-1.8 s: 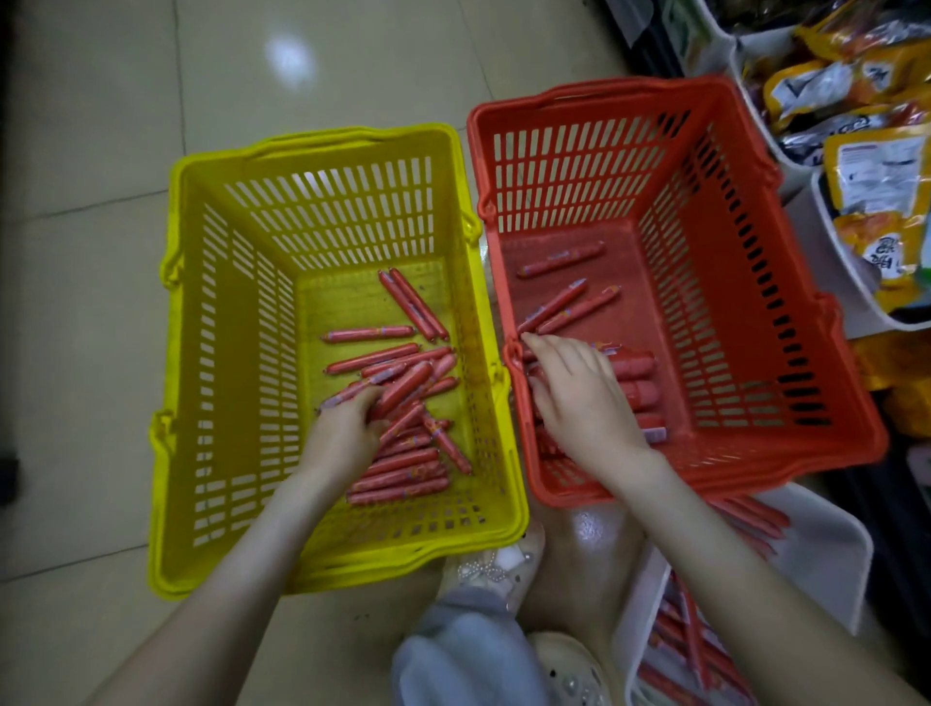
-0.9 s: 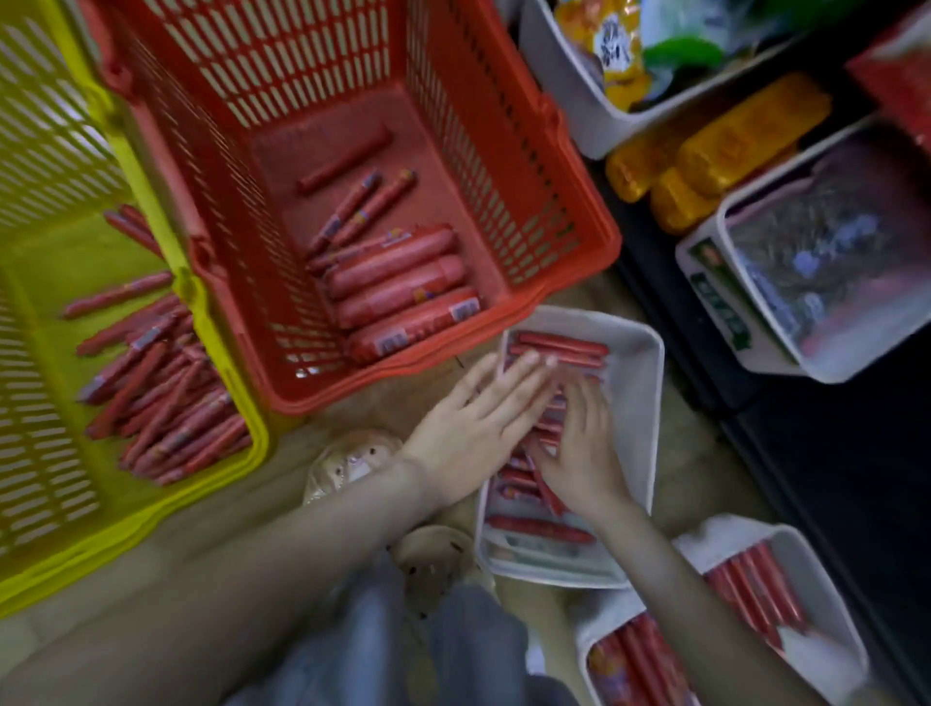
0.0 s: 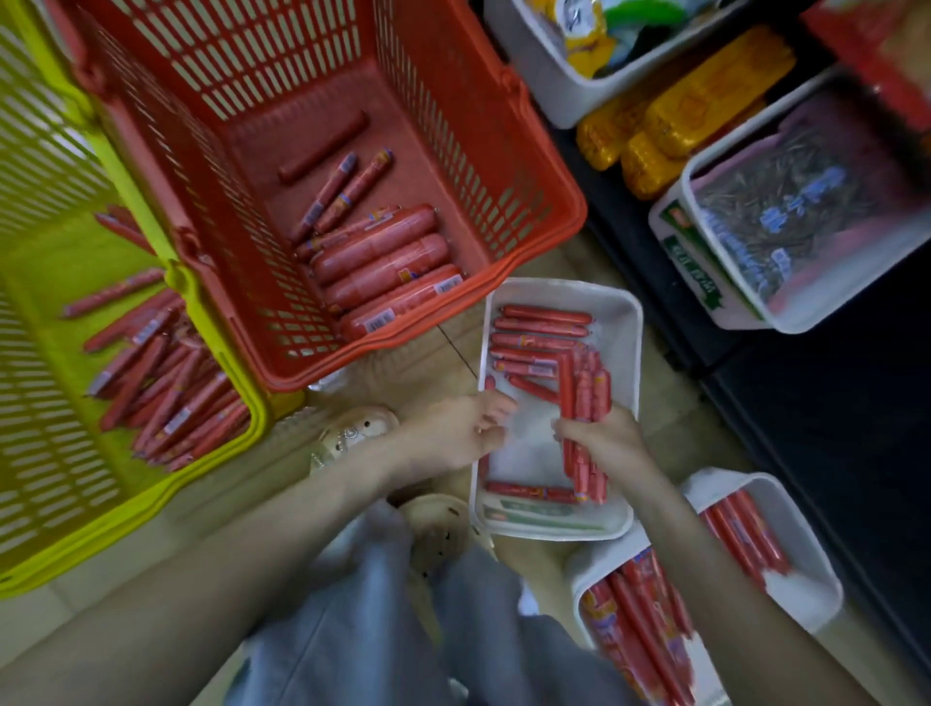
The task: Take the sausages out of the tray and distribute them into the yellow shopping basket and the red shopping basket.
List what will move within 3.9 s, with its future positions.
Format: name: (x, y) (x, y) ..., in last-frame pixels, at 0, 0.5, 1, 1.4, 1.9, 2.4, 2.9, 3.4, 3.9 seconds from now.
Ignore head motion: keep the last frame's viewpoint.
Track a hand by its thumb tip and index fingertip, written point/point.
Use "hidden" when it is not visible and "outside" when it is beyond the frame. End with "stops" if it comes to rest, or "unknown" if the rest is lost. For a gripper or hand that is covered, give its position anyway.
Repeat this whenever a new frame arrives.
bunch of thin red sausages: (585, 422) hidden hidden hidden hidden outside outside (182, 388) (182, 388)

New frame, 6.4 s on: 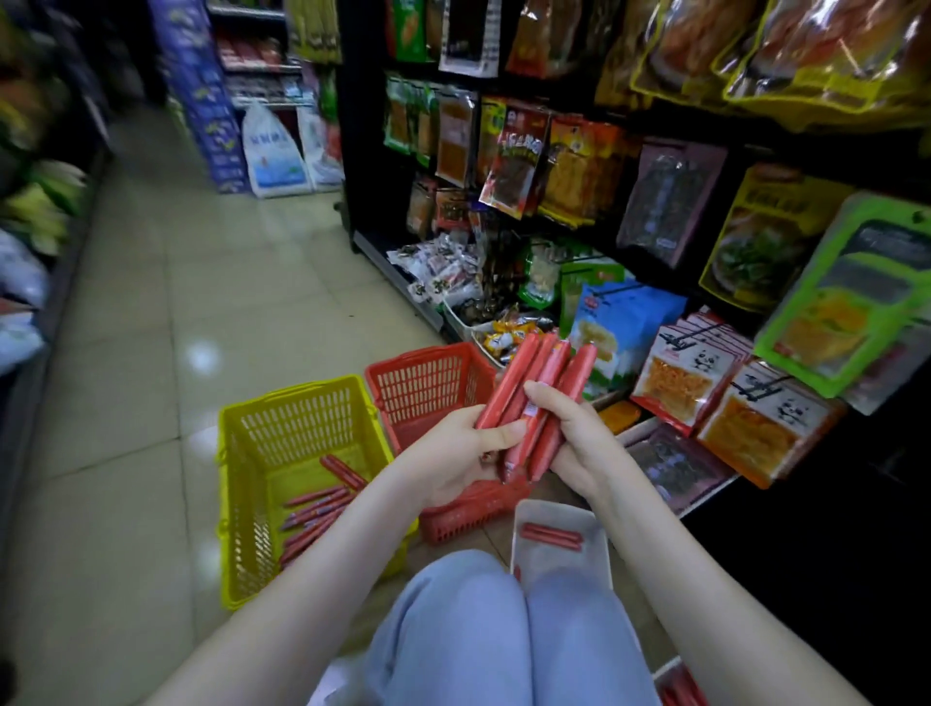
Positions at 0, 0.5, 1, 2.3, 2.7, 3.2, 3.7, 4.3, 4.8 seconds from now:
bunch of thin red sausages: hidden hidden (355, 443) (353, 517) (353, 517) (353, 517) (353, 517) (353, 517) hidden
bunch of thin red sausages: (551, 536) (551, 536) (551, 536) (551, 536) (551, 536) (547, 531) (555, 542) (493, 428) (342, 486)

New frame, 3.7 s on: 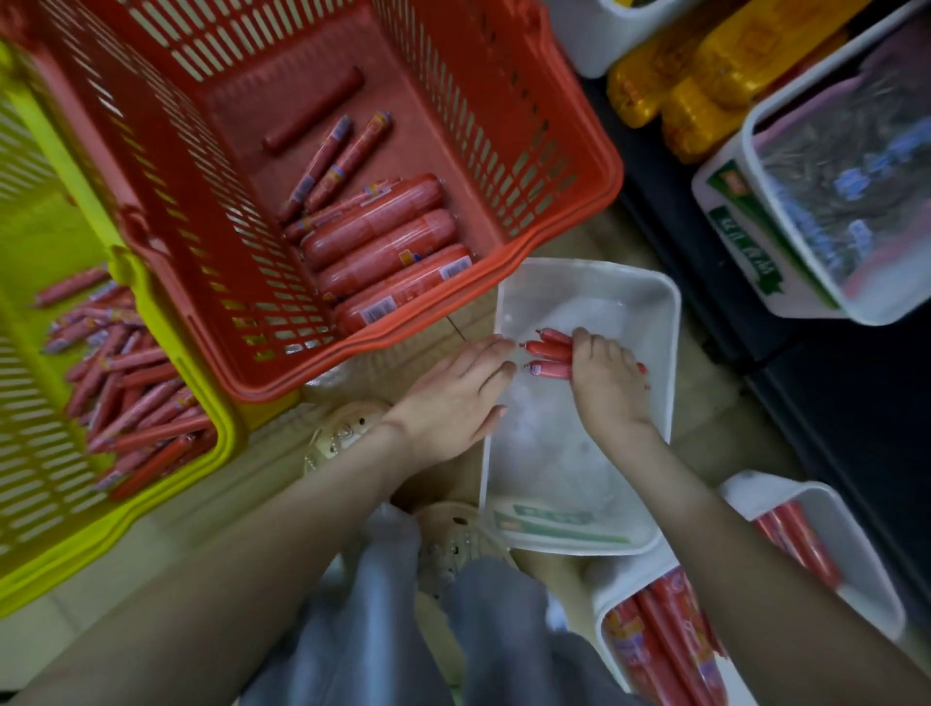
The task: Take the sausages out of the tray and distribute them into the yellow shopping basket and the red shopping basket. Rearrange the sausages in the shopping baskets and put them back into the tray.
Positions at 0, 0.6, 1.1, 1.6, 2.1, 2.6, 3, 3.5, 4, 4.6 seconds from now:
bunch of thin red sausages: (575, 355) (283, 261) outside hidden hidden hidden hidden hidden hidden hidden
bunch of thin red sausages: hidden hidden hidden hidden (723, 571) (723, 571) (723, 571) (723, 571) (755, 574) hidden
left hand: (501, 403)/(502, 364) (377, 442)/(327, 278) (12, 426)/outside (514, 407)/(518, 375) (570, 496)/(615, 470) (582, 495)/(639, 461) (821, 673)/(920, 628) (729, 544)/(776, 507) (690, 507)/(732, 476) unknown
right hand: (592, 369)/(584, 361) (244, 296)/(254, 181) (51, 366)/outside (556, 418)/(557, 348) (662, 597)/(684, 576) (668, 624)/(696, 586) outside/(864, 697) (706, 596)/(777, 545) (747, 584)/(766, 548) unknown

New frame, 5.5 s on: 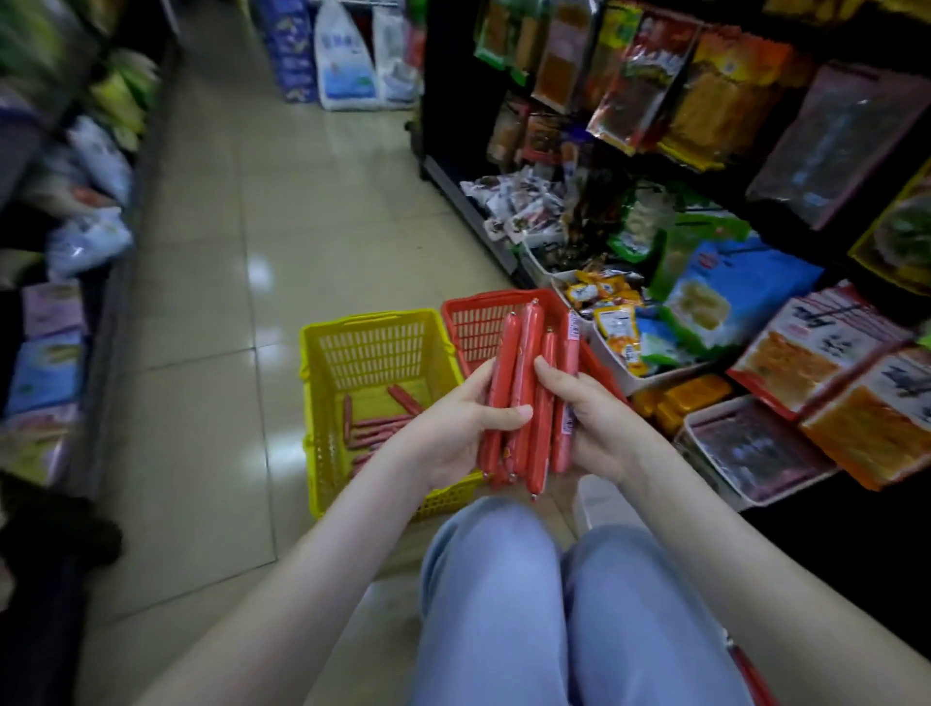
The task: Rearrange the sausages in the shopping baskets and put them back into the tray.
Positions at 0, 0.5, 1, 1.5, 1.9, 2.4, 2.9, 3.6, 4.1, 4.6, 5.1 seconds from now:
bunch of thin red sausages: (524, 396) (467, 381) (364, 401) (440, 404) (468, 397) (461, 393) (430, 383) (454, 402) hidden hidden hidden
thin red sausage with barcode: (566, 393) (548, 379) (426, 424) hidden hidden hidden hidden hidden hidden hidden hidden
medium red sausage: (541, 415) (481, 389) (375, 406) (456, 418) (519, 390) (502, 373) (433, 383) (499, 378) (548, 405) (573, 412) (548, 403)
left hand: (533, 418)/(537, 360) (484, 394)/(474, 369) (378, 414)/(375, 399) (452, 416)/(452, 400) (482, 405)/(479, 397) (470, 396)/(468, 390) (444, 390)/(442, 383) (457, 384)/(450, 370) (486, 398)/(478, 382) (517, 411)/(510, 393) (494, 386)/(485, 358)
right hand: (531, 365)/(500, 371) (525, 361)/(523, 374) (443, 433)/(427, 417) (452, 405)/(445, 402) (521, 399)/(516, 386) (499, 384)/(496, 373) (450, 394)/(444, 387) (508, 384)/(507, 369) (526, 410)/(524, 395) (587, 417)/(588, 399) (553, 405)/(549, 405)

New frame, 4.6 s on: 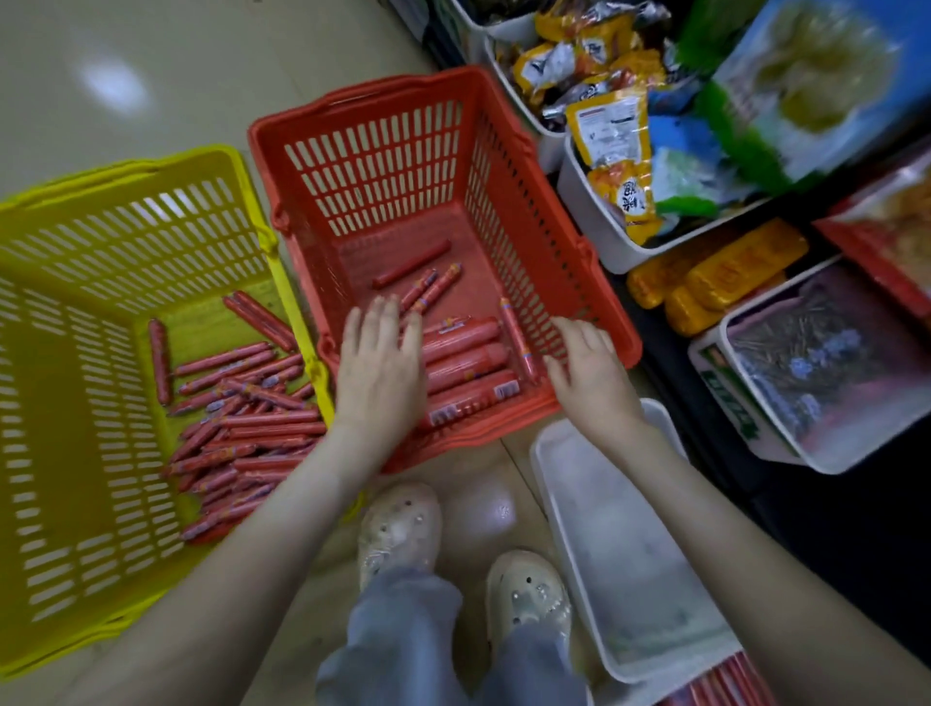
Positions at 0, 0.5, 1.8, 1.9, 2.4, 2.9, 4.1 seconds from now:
medium red sausage: (519, 341) (489, 308) (395, 242) stops
left hand: (409, 363)/(398, 321) (375, 300)/(352, 245) (358, 267)/(340, 243) (357, 268)/(339, 243) (354, 268)/(338, 248) (357, 267)/(342, 249) (651, 639)/(691, 602)
right hand: (544, 352)/(548, 313) (496, 303)/(492, 298) (409, 325)/(391, 273) (407, 325)/(392, 271) (421, 321)/(385, 309) (401, 284)/(373, 248) outside/(743, 701)

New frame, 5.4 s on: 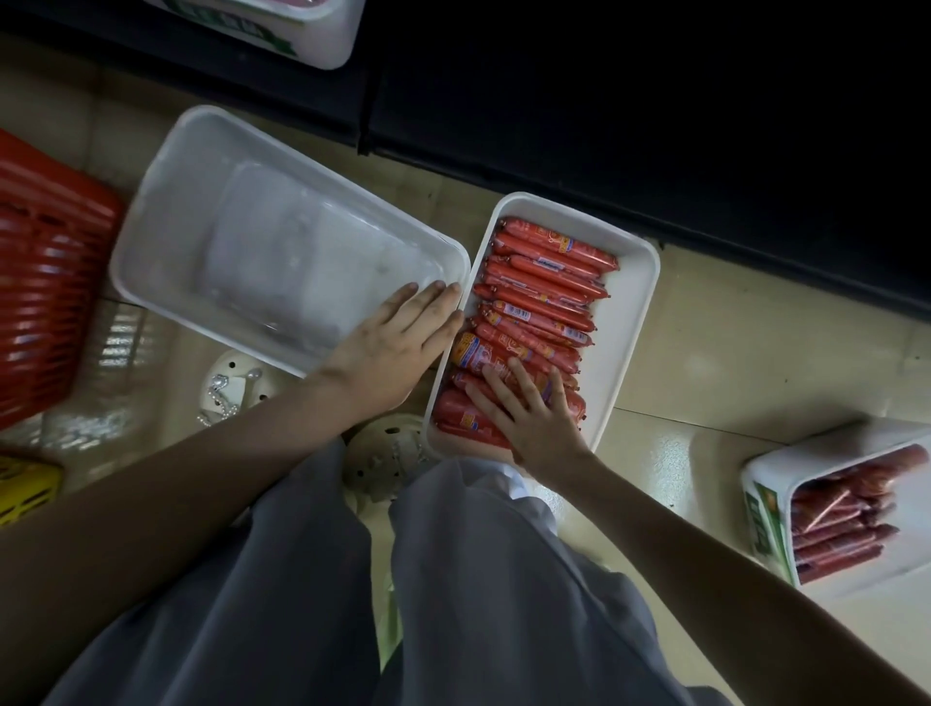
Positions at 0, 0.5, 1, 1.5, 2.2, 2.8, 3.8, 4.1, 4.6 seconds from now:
thick red sausage with yellow label: (480, 419) (531, 341) (447, 281) (395, 321) hidden hidden outside outside outside
thick red sausage with yellow label: (509, 373) (509, 373) (509, 373) (514, 331) (400, 28) hidden outside stops
left hand: (425, 347)/(451, 301) (425, 342)/(444, 297) (467, 300)/(457, 272) (411, 290)/(406, 279) unknown
right hand: (505, 457)/(479, 380) (538, 367)/(549, 310) (456, 334)/(476, 275) (514, 360)/(532, 308) unknown

